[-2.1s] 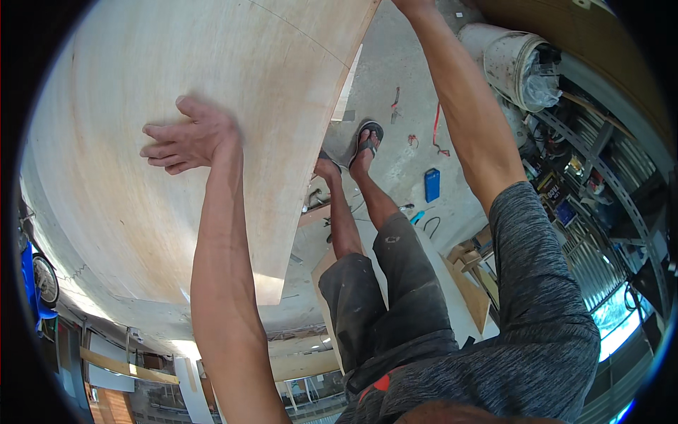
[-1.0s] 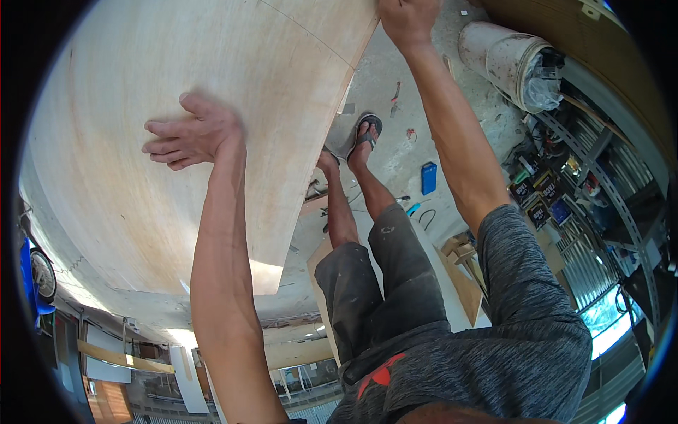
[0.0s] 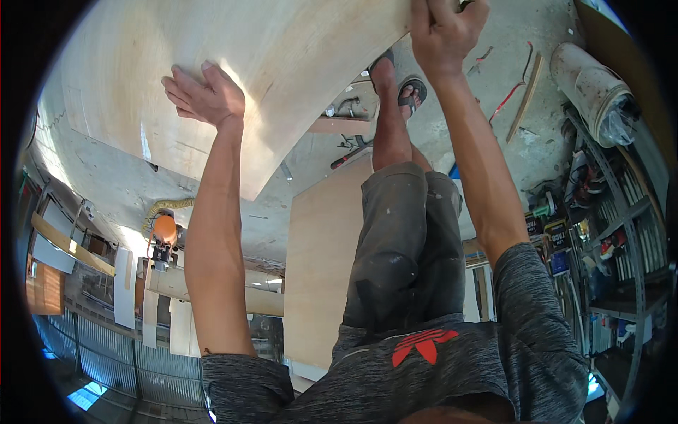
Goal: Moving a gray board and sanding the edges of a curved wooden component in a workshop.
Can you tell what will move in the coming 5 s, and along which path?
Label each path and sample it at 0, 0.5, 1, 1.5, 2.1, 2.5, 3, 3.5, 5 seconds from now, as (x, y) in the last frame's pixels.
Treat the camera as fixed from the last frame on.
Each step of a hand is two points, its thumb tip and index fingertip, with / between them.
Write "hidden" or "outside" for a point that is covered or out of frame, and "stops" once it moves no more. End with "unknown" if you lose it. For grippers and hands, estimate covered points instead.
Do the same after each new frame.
sanding block: (458, 5) (419, 27) (387, 56) (351, 93) hidden hidden hidden (419, 40) hidden
left hand: (210, 61)/(175, 71) (224, 54)/(185, 63) (235, 40)/(190, 48) (232, 47)/(188, 55) (229, 42)/(185, 50) (234, 38)/(187, 47) (226, 48)/(181, 58) stops
right hand: outside (381, 25)/(383, 12) (372, 49)/(376, 36) (341, 92)/(342, 82) (382, 31)/(384, 20) (417, 13)/(420, 5) outside (407, 31)/(413, 22) (364, 54)/(367, 49)

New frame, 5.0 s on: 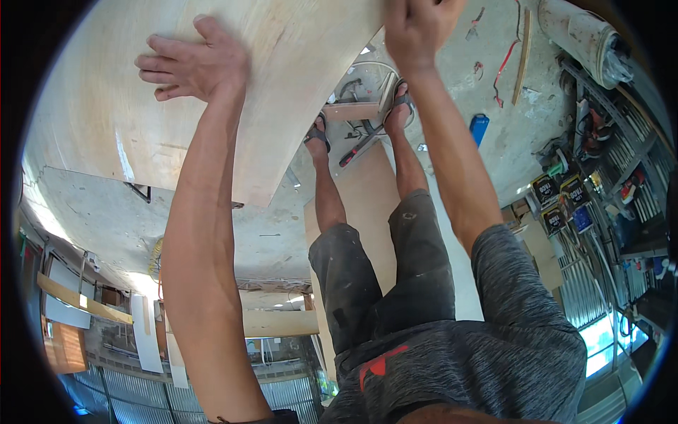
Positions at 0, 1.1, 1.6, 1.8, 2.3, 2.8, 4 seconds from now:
sanding block: hidden (323, 111) (359, 71) (330, 103) (309, 130) (308, 124) (291, 155)
left hand: (204, 26)/(156, 49) (210, 91)/(172, 73) (225, 93)/(185, 72) stops
right hand: (376, 4)/outside (317, 120)/(315, 110) (336, 91)/(336, 79) (320, 110)/(320, 96) (308, 128)/(305, 116) (309, 121)/(307, 109) (286, 153)/(281, 148)

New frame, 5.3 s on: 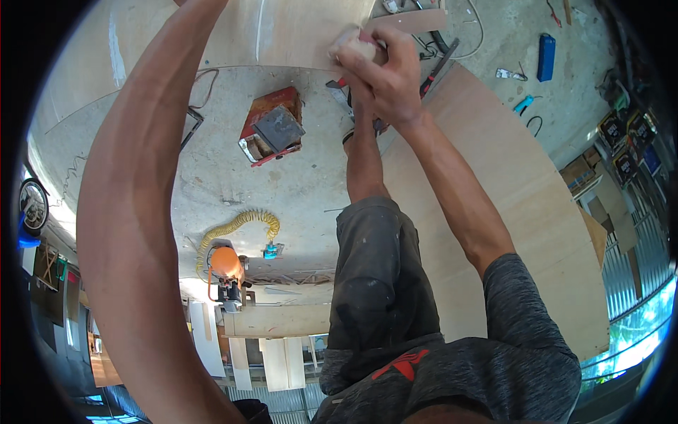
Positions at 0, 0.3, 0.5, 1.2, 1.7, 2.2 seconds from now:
sanding block: (356, 48) (354, 65) (361, 41) outside (362, 44) (364, 23)
right hand: (347, 71)/(338, 55) (343, 77)/(336, 61) outside outside (349, 59)/(350, 46) (351, 41)/(342, 27)

